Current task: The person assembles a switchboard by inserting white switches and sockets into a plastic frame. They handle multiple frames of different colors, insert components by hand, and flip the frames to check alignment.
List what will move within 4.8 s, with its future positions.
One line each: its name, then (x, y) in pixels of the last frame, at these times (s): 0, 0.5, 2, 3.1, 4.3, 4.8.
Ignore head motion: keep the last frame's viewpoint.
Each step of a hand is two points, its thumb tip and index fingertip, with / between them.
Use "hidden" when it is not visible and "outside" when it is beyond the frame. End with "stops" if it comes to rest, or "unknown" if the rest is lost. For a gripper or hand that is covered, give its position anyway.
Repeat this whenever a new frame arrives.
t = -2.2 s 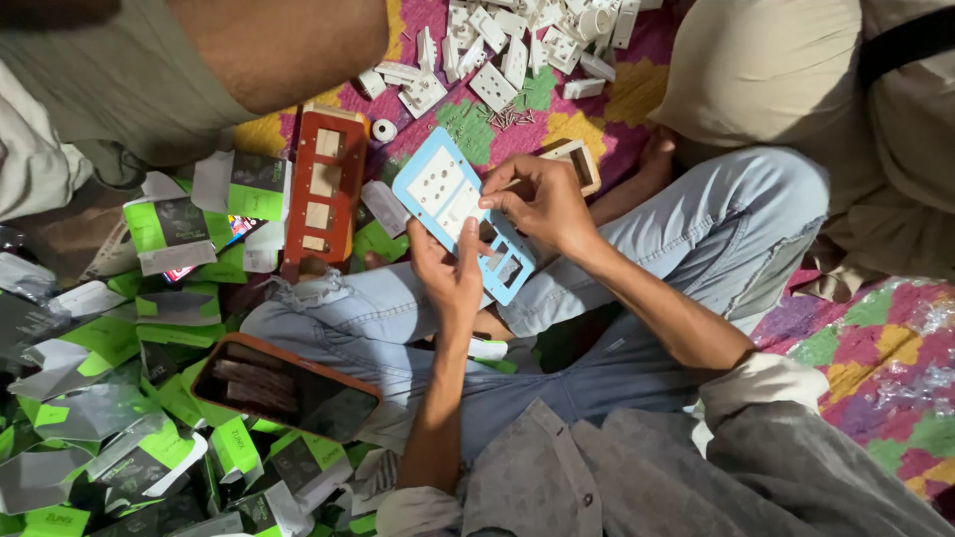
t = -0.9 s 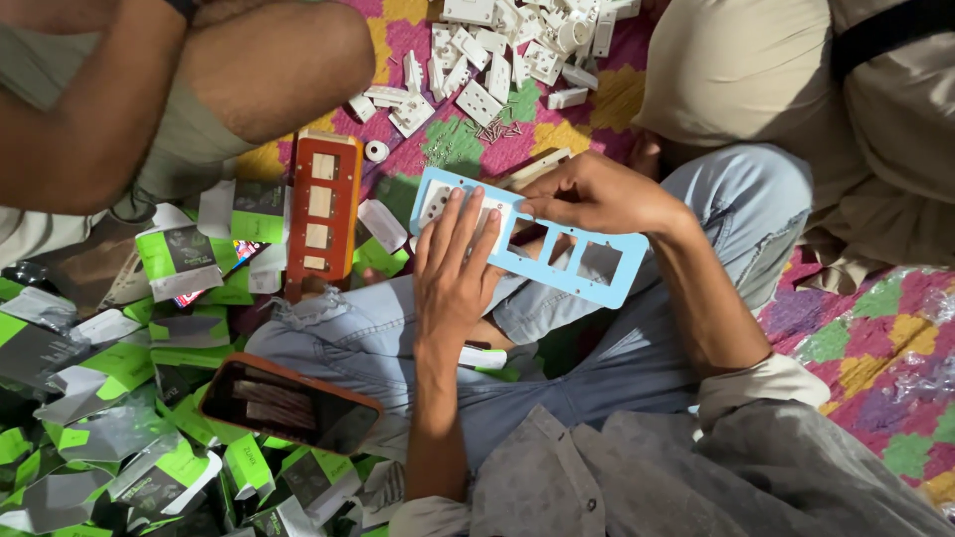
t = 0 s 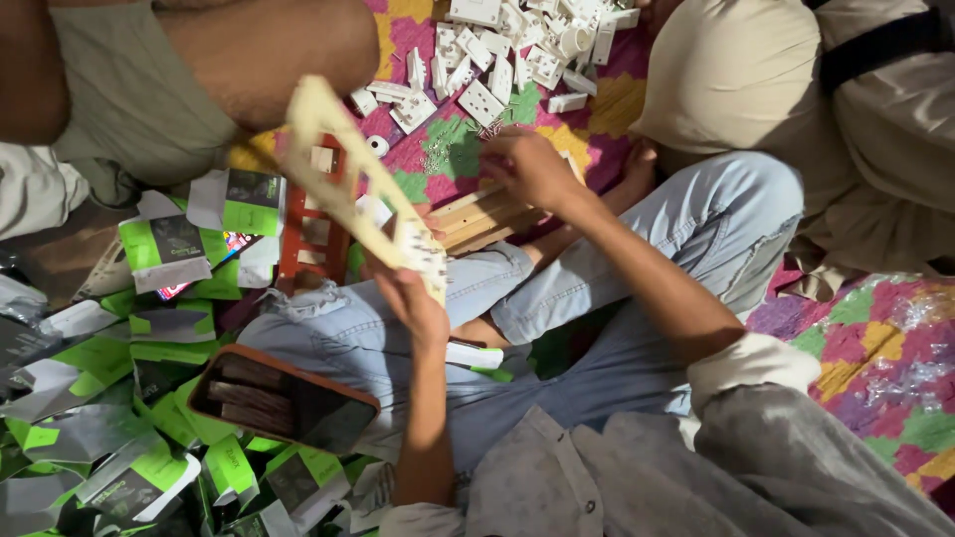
blue and cream switchboard plate: (366, 194) (370, 196) (399, 189) (404, 190) (420, 188) (382, 193)
left hand: (405, 279)/(377, 213) (356, 257)/(398, 200) (380, 234)/(420, 204) (383, 234)/(419, 200) (401, 233)/(435, 210) (360, 244)/(391, 197)
right hand: (490, 166)/(481, 155) (479, 160)/(471, 153) (458, 214)/(444, 201) (456, 219)/(451, 204) (453, 214)/(472, 210) (458, 249)/(430, 206)

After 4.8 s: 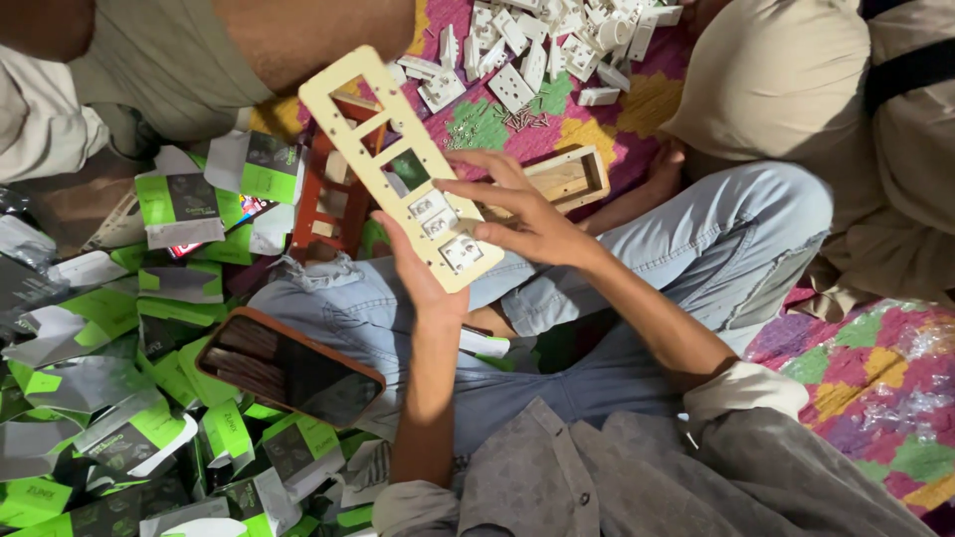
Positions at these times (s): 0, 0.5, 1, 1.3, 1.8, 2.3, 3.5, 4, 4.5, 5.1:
blue and cream switchboard plate: (401, 169) (397, 168) (398, 169) (396, 168) (398, 167) (397, 167) (423, 171) (424, 177) (432, 171) (437, 168)
left hand: (374, 219)/(408, 175) (376, 224)/(407, 174) (375, 222)/(417, 176) (376, 223)/(416, 175) (374, 221)/(411, 178) (374, 223)/(412, 180) (459, 211)/(435, 193) (463, 215)/(440, 200) (473, 213)/(447, 199) (478, 217)/(454, 203)
right hand: (474, 233)/(450, 187) (473, 246)/(466, 203) (473, 249)/(460, 204) (473, 246)/(460, 201) (473, 252)/(456, 197) (472, 254)/(453, 192) (514, 187)/(511, 174) (539, 125)/(531, 117) (538, 118)/(542, 109) (504, 207)/(497, 201)

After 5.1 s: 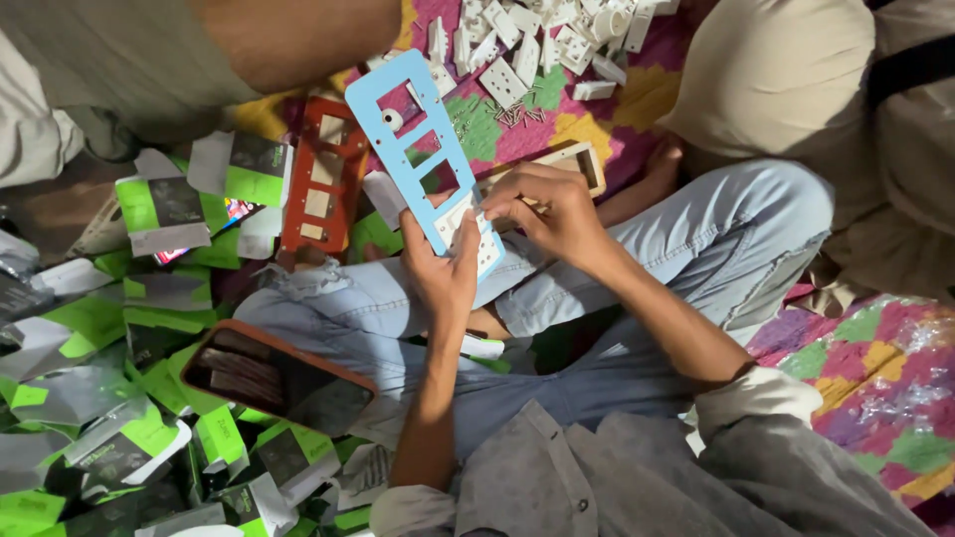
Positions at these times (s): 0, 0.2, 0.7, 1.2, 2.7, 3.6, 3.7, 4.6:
blue and cream switchboard plate: (427, 167) (429, 167) (442, 156) (454, 157) (439, 157) (455, 144) (470, 145) (544, 253)
left hand: (470, 217)/(445, 203) (473, 216)/(448, 203) (482, 219)/(456, 206) (483, 218)/(461, 203) (478, 217)/(454, 204) (538, 257)/(454, 172) (535, 252)/(483, 178) (571, 299)/(549, 222)
right hand: (497, 207)/(488, 200) (499, 202)/(489, 200) (489, 205)/(489, 199) (486, 212)/(501, 197) (483, 205)/(496, 189) (530, 160)/(530, 160) (551, 152)/(549, 150) (572, 212)/(573, 196)

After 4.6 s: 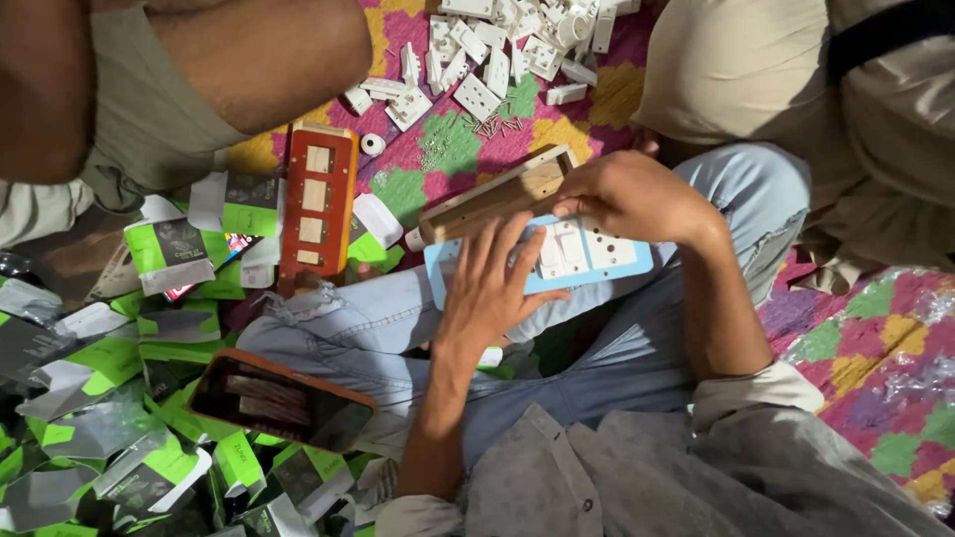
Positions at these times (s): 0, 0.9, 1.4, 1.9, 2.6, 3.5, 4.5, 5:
blue and cream switchboard plate: (537, 258) (398, 224) (418, 222) (435, 225) (445, 226) (446, 225) (428, 225) (425, 226)
left hand: (569, 301)/(538, 228) (356, 268)/(402, 204) (375, 242)/(441, 202) (391, 237)/(462, 205) (395, 235)/(469, 210) (396, 234)/(468, 213) (377, 239)/(442, 205) (375, 240)/(441, 203)
right hand: (560, 216)/(560, 200) (476, 166)/(473, 158) (468, 149)/(472, 142) (477, 204)/(472, 197) (470, 207)/(462, 192) (472, 207)/(464, 193) (474, 242)/(456, 199) (463, 241)/(455, 228)

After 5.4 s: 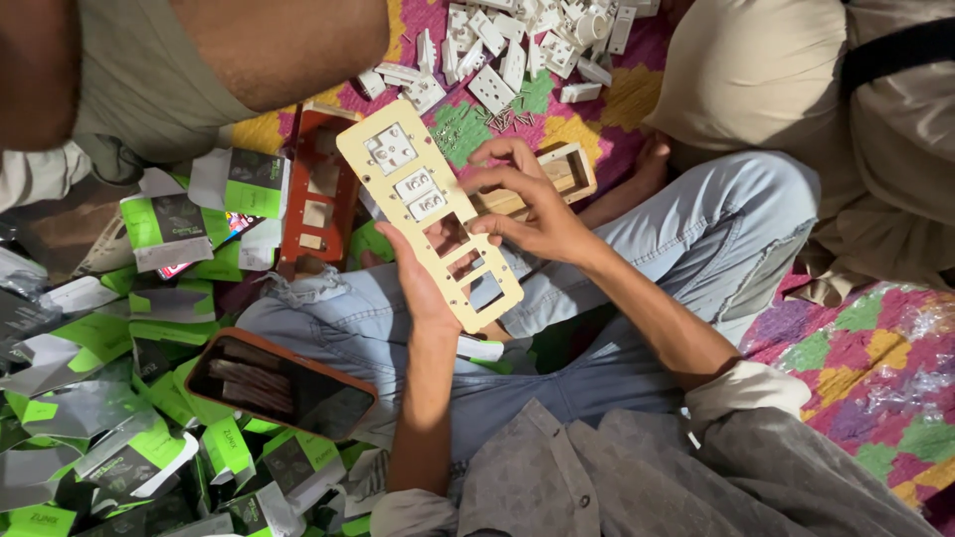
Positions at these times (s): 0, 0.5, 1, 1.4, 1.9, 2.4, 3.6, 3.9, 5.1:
blue and cream switchboard plate: (430, 215) (430, 216) (433, 217) (430, 215) (430, 215) (423, 188) (455, 211) (451, 208) (447, 205)
white five-pin socket: (491, 88) (491, 88) (491, 88) (491, 88) (491, 88) (491, 88) (491, 88) (495, 86) (457, 226)
left hand: (377, 226)/(445, 194) (377, 229)/(444, 196) (380, 227)/(448, 193) (377, 226)/(441, 190) (377, 227)/(440, 187) (410, 232)/(411, 192) (436, 216)/(447, 212) (429, 214)/(440, 211) (417, 219)/(427, 205)
right hand: (474, 234)/(466, 195) (472, 241)/(470, 205) (474, 243)/(468, 206) (474, 240)/(460, 178) (474, 234)/(469, 193) (487, 243)/(461, 183) (492, 111)/(491, 63) (501, 103)/(496, 52) (484, 214)/(473, 195)

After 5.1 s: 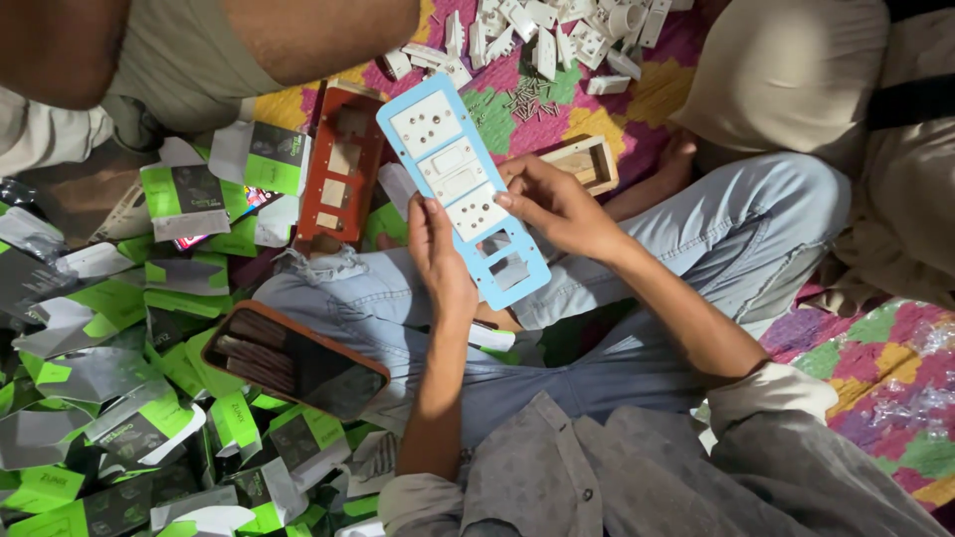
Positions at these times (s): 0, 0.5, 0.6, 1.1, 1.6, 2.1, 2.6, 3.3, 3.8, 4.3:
blue and cream switchboard plate: (463, 191) (506, 169) (527, 190) (555, 250) (521, 223) (512, 220) (514, 219) (505, 226) stops
white five-pin socket: (476, 212) (530, 179) (550, 194) (574, 249) (536, 220) stops
left hand: (432, 204)/(442, 190) (561, 287)/(520, 182) (558, 283)/(539, 191) (568, 300)/(561, 237) (537, 267)/(523, 212) (526, 259)/(515, 207) stops
right hand: (500, 202)/(490, 182) (543, 170)/(526, 153) (552, 173)/(532, 156) (566, 222)/(551, 214) (536, 125)/(530, 113) (545, 114)/(533, 107) (536, 108)/(533, 95) (545, 205)/(539, 183) (534, 219)/(533, 200) (539, 218)/(540, 197)

